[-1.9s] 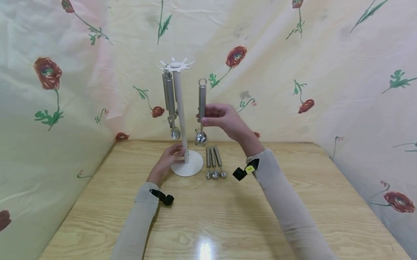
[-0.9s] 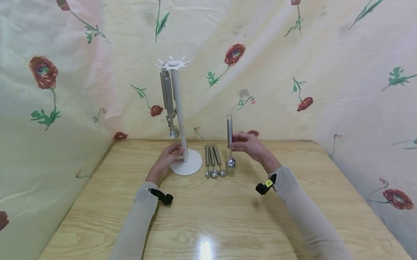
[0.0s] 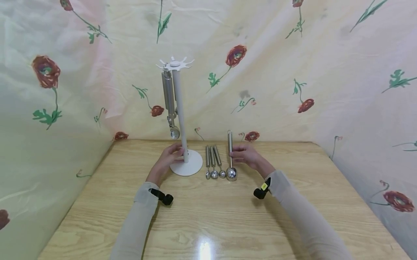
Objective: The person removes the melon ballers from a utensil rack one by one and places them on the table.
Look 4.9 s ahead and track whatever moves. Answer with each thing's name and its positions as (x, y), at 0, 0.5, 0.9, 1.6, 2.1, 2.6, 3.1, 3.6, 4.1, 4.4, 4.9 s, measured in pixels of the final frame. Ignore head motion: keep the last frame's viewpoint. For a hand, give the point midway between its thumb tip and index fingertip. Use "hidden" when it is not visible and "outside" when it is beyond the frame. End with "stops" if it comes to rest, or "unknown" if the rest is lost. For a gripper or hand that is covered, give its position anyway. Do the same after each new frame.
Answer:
large steel melon baller: (231, 155) (227, 160) (227, 160) (226, 161) (225, 162) (225, 162) (225, 169) stops
right hand: (237, 153) (234, 155) (234, 156) (233, 157) (233, 157) (233, 152) (220, 129) (194, 108) (181, 102) (179, 103) (177, 103)

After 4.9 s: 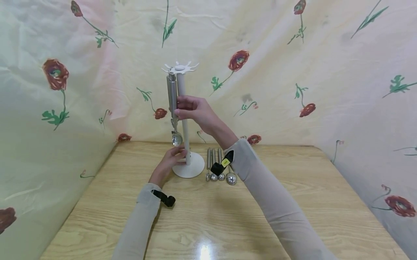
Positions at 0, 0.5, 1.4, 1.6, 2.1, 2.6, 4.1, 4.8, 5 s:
large steel melon baller: (173, 110) (173, 109) (229, 134) (236, 140) (241, 150) (241, 157) (237, 163) stops
right hand: (181, 105) (179, 105) (234, 130) (242, 136) (247, 147) (246, 152) (242, 156) stops

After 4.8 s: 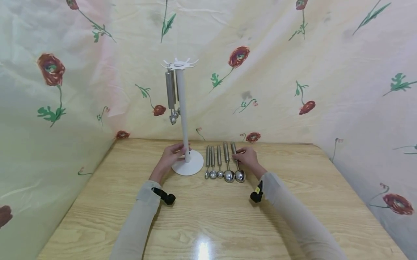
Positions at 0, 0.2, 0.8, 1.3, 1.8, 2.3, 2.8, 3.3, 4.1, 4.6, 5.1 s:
small steel melon baller: (171, 96) (171, 96) (171, 96) (171, 96) (171, 96) (180, 100) (180, 104) (180, 104) (175, 105) (197, 123) (232, 137)
right hand: (241, 154) (242, 154) (243, 152) (233, 130) (202, 105) (191, 101) (188, 104) (188, 105) (183, 106) (205, 123) (238, 136)

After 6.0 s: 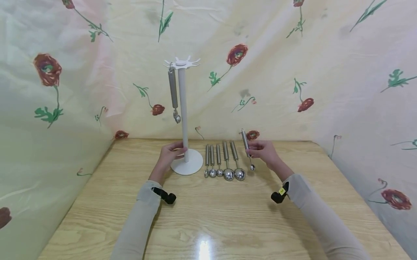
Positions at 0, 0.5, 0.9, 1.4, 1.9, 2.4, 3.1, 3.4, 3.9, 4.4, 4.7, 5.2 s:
small steel melon baller: (248, 149) (247, 156) (246, 157) (245, 158) (243, 160) (242, 160) (243, 161) (247, 163) stops
small steel melon baller: (174, 95) (174, 95) (174, 95) (174, 95) (174, 95) (174, 95) (174, 95) (174, 95) (174, 95) (174, 95) (182, 96) (182, 98)
right hand: (254, 148) (254, 153) (253, 155) (253, 156) (251, 156) (250, 155) (250, 154) (250, 150) (232, 129) (202, 103) (193, 99) (189, 101)

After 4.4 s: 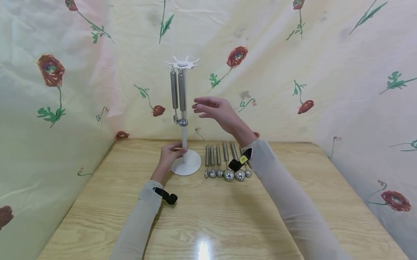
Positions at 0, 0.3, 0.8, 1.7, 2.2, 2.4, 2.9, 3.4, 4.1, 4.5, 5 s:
small steel melon baller: (182, 97) (182, 97) (181, 99) (184, 101) (180, 100) (182, 104) (207, 115) (235, 126) (254, 141) (254, 148) (252, 154)
right hand: (203, 104) (193, 101) (189, 102) (190, 103) (187, 103) (190, 107) (213, 119) (242, 129) (261, 142) (260, 148) (259, 152)

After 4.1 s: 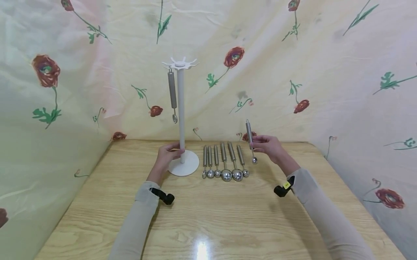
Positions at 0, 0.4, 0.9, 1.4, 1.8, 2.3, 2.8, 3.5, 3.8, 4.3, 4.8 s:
small steel melon baller: (251, 141) (251, 148) (249, 154) (249, 155) (248, 156) (248, 157) (247, 157) stops
right hand: (258, 141) (258, 147) (256, 152) (255, 154) (254, 155) (254, 156) (253, 156) (254, 157) (254, 157) (255, 156) (250, 147)

